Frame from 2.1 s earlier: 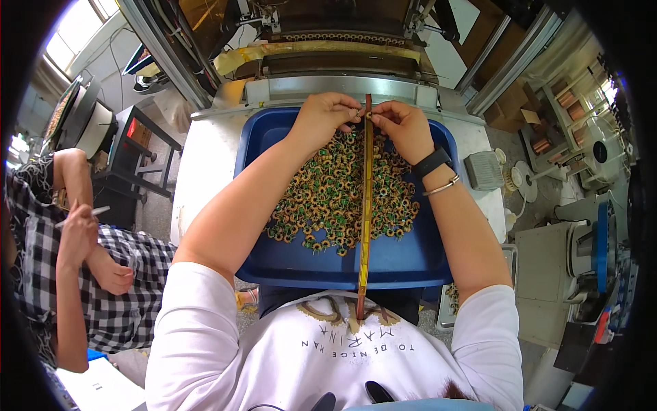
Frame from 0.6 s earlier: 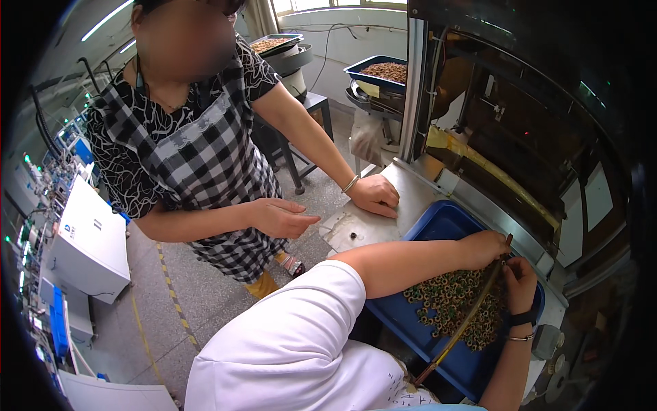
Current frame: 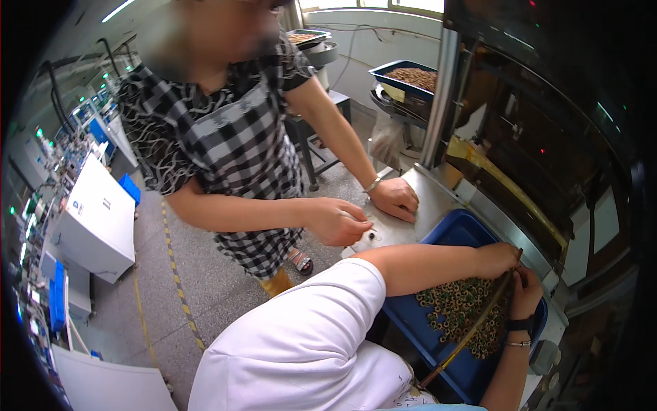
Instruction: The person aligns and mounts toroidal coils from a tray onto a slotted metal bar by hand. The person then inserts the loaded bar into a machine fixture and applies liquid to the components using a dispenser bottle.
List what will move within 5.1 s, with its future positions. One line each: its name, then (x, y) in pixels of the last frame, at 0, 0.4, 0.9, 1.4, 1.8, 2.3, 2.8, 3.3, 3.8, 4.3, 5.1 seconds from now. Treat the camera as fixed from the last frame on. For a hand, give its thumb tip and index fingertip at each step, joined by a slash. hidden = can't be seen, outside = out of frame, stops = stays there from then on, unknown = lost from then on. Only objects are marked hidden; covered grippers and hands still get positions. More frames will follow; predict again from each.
left hand: (506, 271)/(511, 268) (506, 267)/(513, 262) (477, 270)/(484, 268) (477, 267)/(483, 265) (482, 267)/(485, 259) (490, 266)/(495, 261) (490, 275)/(498, 266) (490, 276)/(497, 270) (491, 280)/(494, 273) (490, 279)/(496, 273) (483, 280)/(490, 277)
right hand: (518, 273)/(520, 270) (530, 278)/(531, 275) (523, 286)/(520, 283) (522, 288)/(521, 289) (525, 285)/(526, 289) (528, 285)/(526, 283) (533, 282)/(530, 285) (537, 279)/(536, 277) (536, 282)/(537, 280) (538, 280)/(538, 279) (532, 281)/(530, 283)

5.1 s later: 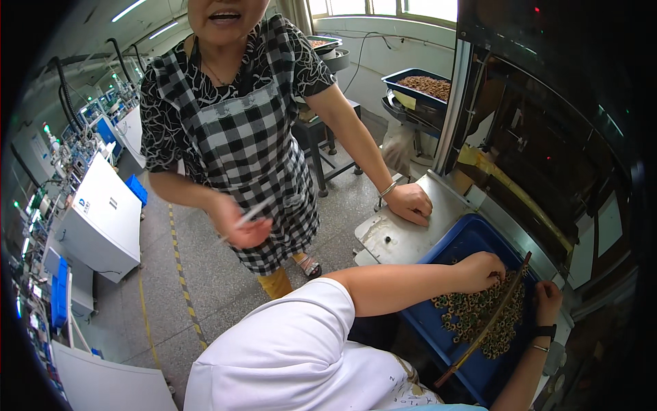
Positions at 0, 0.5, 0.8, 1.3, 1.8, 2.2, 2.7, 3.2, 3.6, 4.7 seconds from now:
toroidal coil with green wire: hidden hidden hidden hidden hidden (534, 275) (518, 281) (520, 279) hidden hidden
left hand: (494, 281)/(501, 278) (494, 280)/(501, 276) (495, 281)/(503, 276) (495, 278)/(502, 274) (503, 281)/(509, 275) (507, 268)/(516, 270) (506, 274)/(512, 277) (516, 278)/(522, 270) (507, 285)/(517, 283) (457, 296)/(474, 285)
right hand: (541, 282)/(539, 284) (541, 283)/(540, 283) (544, 283)/(543, 283) (542, 283)/(542, 282) (541, 283)/(540, 286) (537, 277)/(537, 275) (519, 285)/(521, 282) (519, 286)/(525, 279) (515, 297)/(518, 292) (276, 174)/(286, 153)

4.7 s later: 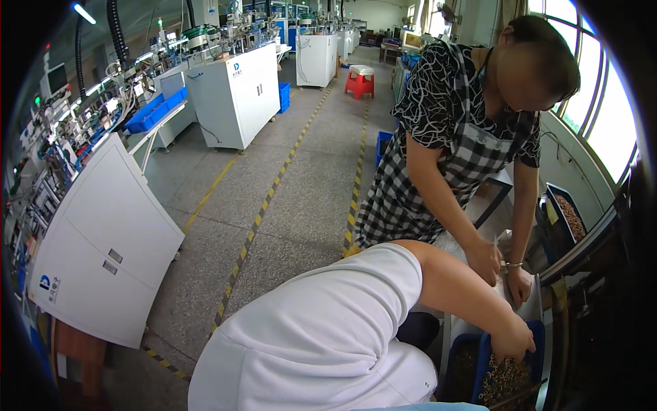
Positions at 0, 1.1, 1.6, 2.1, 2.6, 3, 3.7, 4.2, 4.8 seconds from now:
left hand: (502, 362)/(514, 364) (505, 363)/(517, 361) (498, 353)/(509, 349) (501, 354)/(513, 349) (501, 363)/(516, 356) (500, 358)/(513, 354) (497, 362)/(503, 361) stops
right hand: (468, 180)/(483, 173) (525, 404)/(527, 402) (530, 395)/(527, 400) (533, 398)/(533, 400) (536, 398)/(534, 401) (535, 399)/(533, 406) (534, 403)/(530, 406) (540, 398)/(536, 402) outside/(534, 406)

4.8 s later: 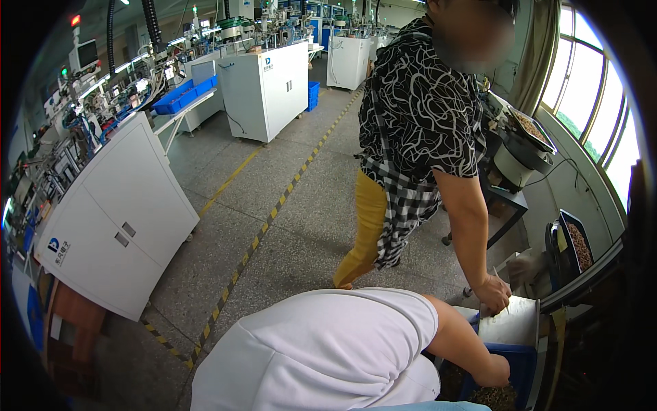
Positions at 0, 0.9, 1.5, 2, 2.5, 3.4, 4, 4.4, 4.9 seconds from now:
left hand: (486, 382)/(492, 381) (493, 390)/(499, 389) (487, 395)/(494, 399) (484, 400)/(493, 400) (484, 410)/(490, 410) (488, 410)/(489, 410) (497, 399)/(501, 402) (542, 288)/(556, 283) (534, 298)/(544, 292)

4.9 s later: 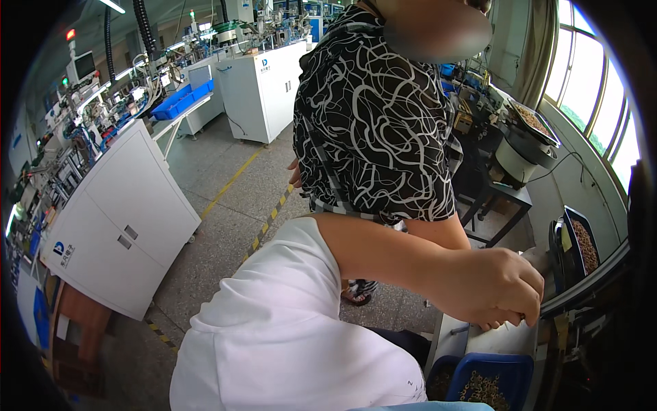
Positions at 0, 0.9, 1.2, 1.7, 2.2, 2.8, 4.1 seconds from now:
left hand: (514, 319)/(527, 314) (295, 47)/(283, 20) (382, 135)/(390, 104) (471, 324)/(482, 324) (504, 363)/(510, 369) outside outside

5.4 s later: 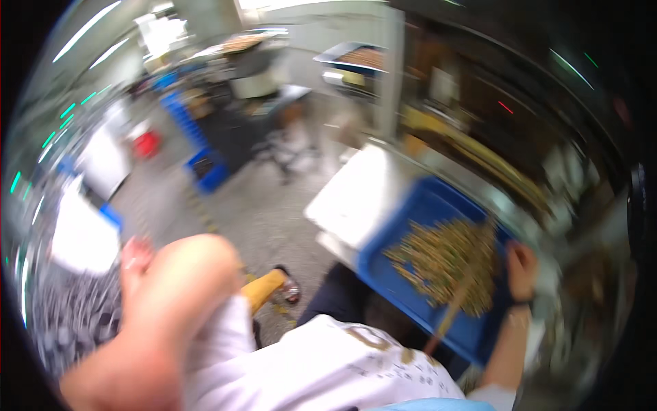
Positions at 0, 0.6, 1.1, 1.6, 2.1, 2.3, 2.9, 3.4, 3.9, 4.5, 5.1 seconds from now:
toroidal coil with green wire: hidden hidden hidden hidden hidden hidden hidden hidden hidden (491, 274) (481, 263)
right hand: (514, 252)/(512, 251) (515, 246)/(512, 246) (523, 245)/(519, 246) (517, 250)/(515, 246) (508, 277)/(506, 264) (511, 256)/(515, 256) (515, 265)/(520, 264) (514, 264)/(517, 266) (532, 263)/(533, 268) (495, 279)/(496, 274) (484, 270)/(488, 264)

